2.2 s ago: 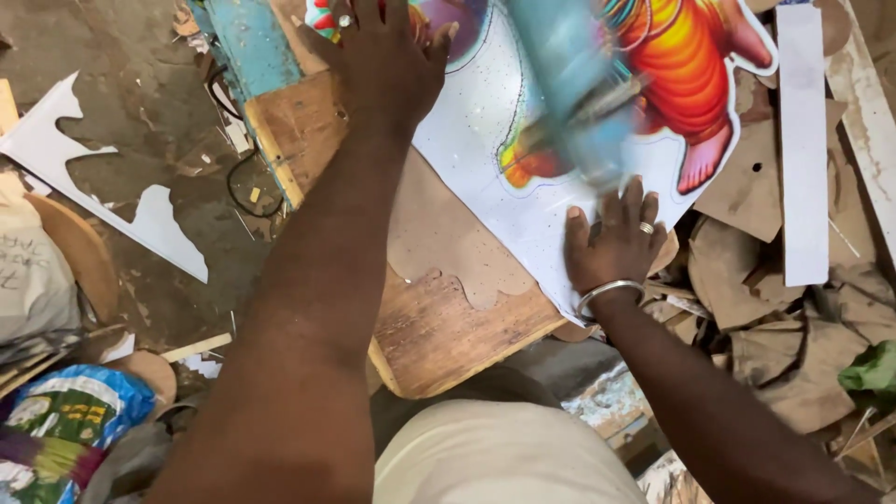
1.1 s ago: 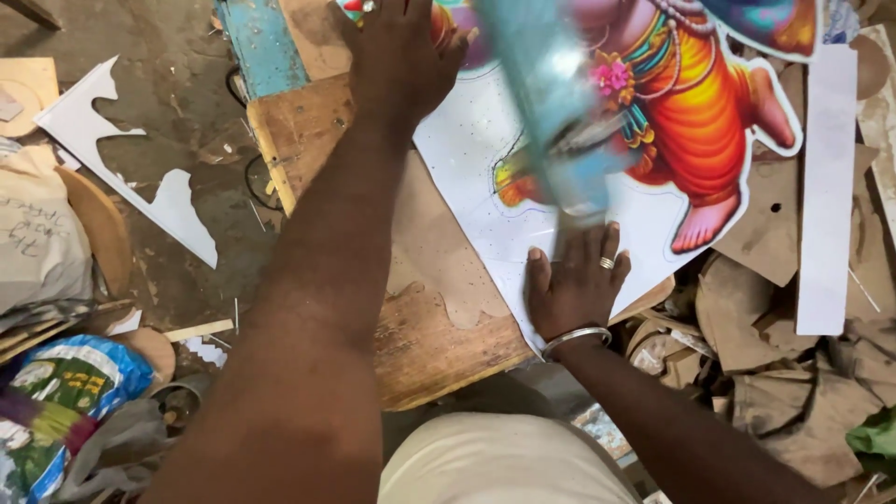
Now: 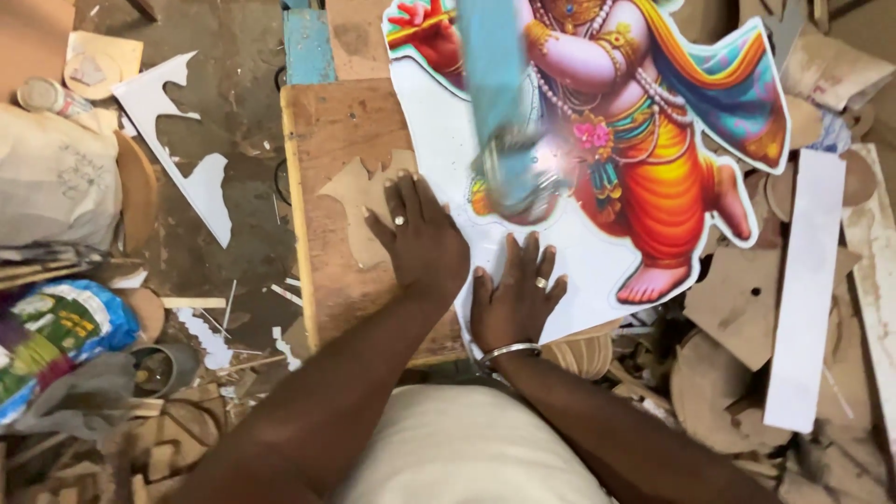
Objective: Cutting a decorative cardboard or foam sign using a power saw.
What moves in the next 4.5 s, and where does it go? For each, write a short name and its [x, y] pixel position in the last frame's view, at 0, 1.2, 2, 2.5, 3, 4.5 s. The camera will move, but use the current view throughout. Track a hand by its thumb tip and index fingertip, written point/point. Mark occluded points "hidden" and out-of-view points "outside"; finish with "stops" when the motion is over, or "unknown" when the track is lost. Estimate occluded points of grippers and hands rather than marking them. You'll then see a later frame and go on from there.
Krishna printed sign board: [605, 136] [627, 125] [624, 138] [628, 143] [634, 154] [653, 221]
left hand: [447, 211]/[414, 179] [448, 206]/[423, 166] [447, 198]/[426, 156] [446, 187]/[427, 150] [448, 180]/[429, 145] [460, 186]/[438, 154]
right hand: [478, 273]/[515, 236] [807, 134]/[830, 135] [825, 142]/[817, 155] [821, 153]/[811, 152] [830, 178]/[820, 182] [841, 330]/[831, 337]

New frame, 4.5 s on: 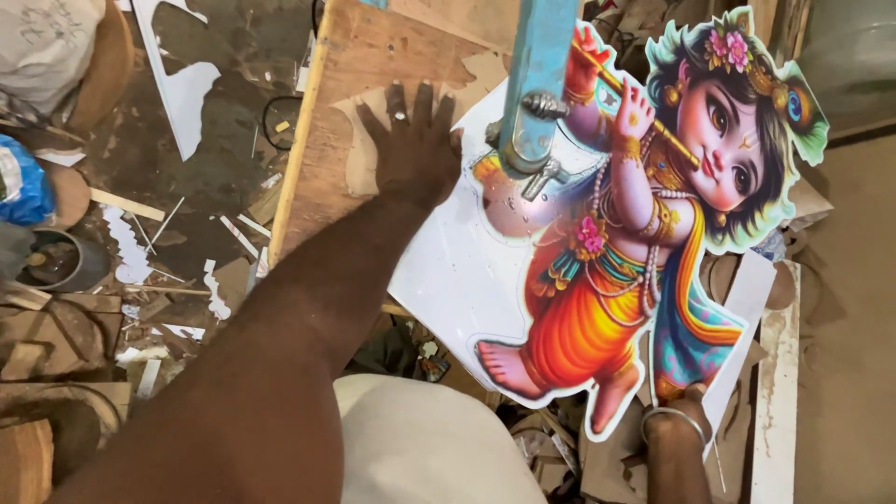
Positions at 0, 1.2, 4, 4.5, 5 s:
Krishna printed sign board: [602, 238] [589, 294] [519, 347] [522, 345] [537, 316]
left hand: [457, 132]/[448, 95] [472, 149]/[457, 110] [482, 158]/[469, 135] [482, 160]/[469, 137] [482, 161]/[470, 126]
right hand: [703, 383]/[693, 389] [657, 474]/[644, 475] unknown

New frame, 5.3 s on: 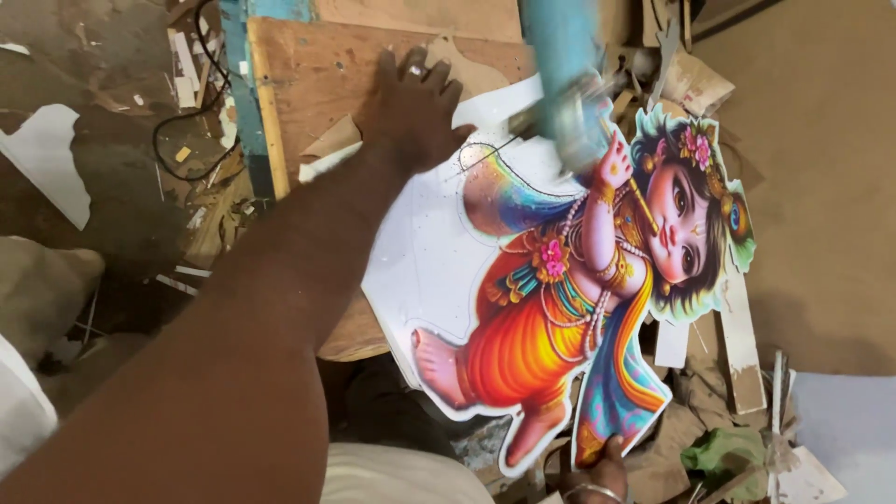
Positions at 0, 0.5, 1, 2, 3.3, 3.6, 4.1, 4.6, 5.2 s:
Krishna printed sign board: [563, 260] [576, 220] [585, 200] [576, 210] [582, 222] [585, 225] [584, 229] [584, 233] [573, 237]
left hand: [472, 128]/[451, 79] [471, 121]/[446, 68] [467, 118]/[433, 63] [463, 117]/[427, 64] [488, 109]/[461, 52] [490, 108]/[465, 52] [492, 104]/[468, 54] [494, 102]/[471, 53] [483, 96]/[459, 45]
right hand: [620, 436]/[600, 427] [659, 363]/[643, 354] [679, 329]/[666, 326] [662, 345]/[646, 340] [651, 366]/[633, 354] [652, 374]/[638, 363] [645, 385]/[632, 372] [641, 392]/[626, 379] [631, 402]/[616, 389]

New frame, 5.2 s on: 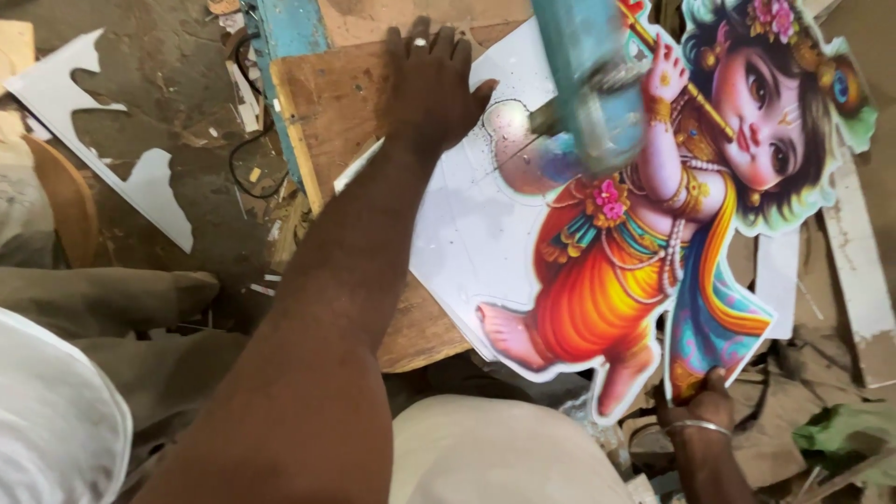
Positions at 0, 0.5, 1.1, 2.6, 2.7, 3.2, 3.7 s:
Krishna printed sign board: [619, 204] [604, 218] [593, 208] [594, 221] [593, 221] [589, 230] [586, 235]
left hand: [493, 81]/[460, 36] [483, 75]/[452, 44] [462, 124]/[438, 72] [474, 113]/[453, 58] [472, 112]/[450, 57] [475, 103]/[456, 52] [480, 104]/[459, 53]
right hand: [721, 370]/[701, 358] [692, 400]/[671, 395] [680, 392]/[659, 384] [720, 417]/[678, 392] [711, 394]/[677, 372] [681, 413]/[653, 400] [673, 424]/[646, 408]

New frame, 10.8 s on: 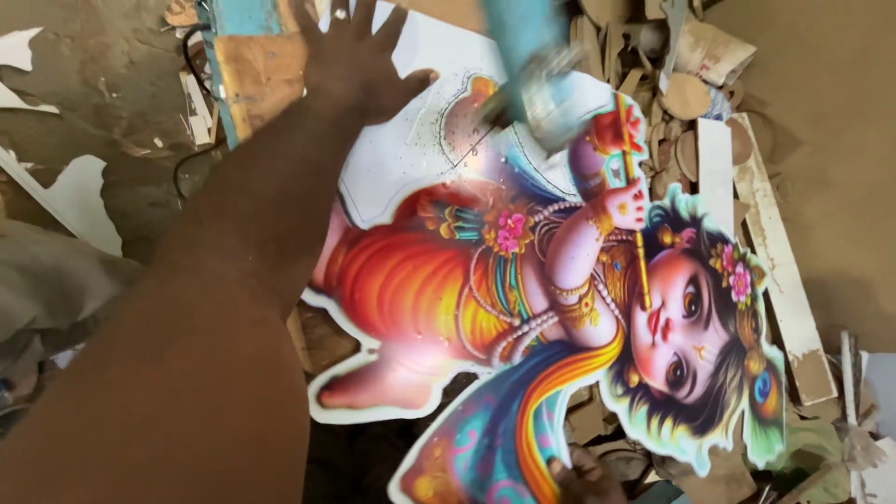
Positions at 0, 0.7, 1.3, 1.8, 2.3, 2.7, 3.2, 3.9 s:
Krishna printed sign board: [515, 239] [548, 187] [562, 136] [530, 59] [511, 25] [515, 28] [514, 28] [512, 11]
left hand: [432, 74]/[397, 2] [414, 105]/[390, 30] [426, 119]/[396, 54] [411, 134]/[362, 77] [410, 126]/[371, 65] [414, 134]/[376, 77] [415, 132]/[375, 67] [410, 117]/[373, 52]
right hand: [558, 457]/[554, 450] [630, 336]/[622, 339] [688, 211]/[687, 212] [675, 69]/[681, 72] [655, 5]/[668, 3] [665, 56]/[681, 52] [668, 44]/[663, 68] [672, 37]/[666, 53]

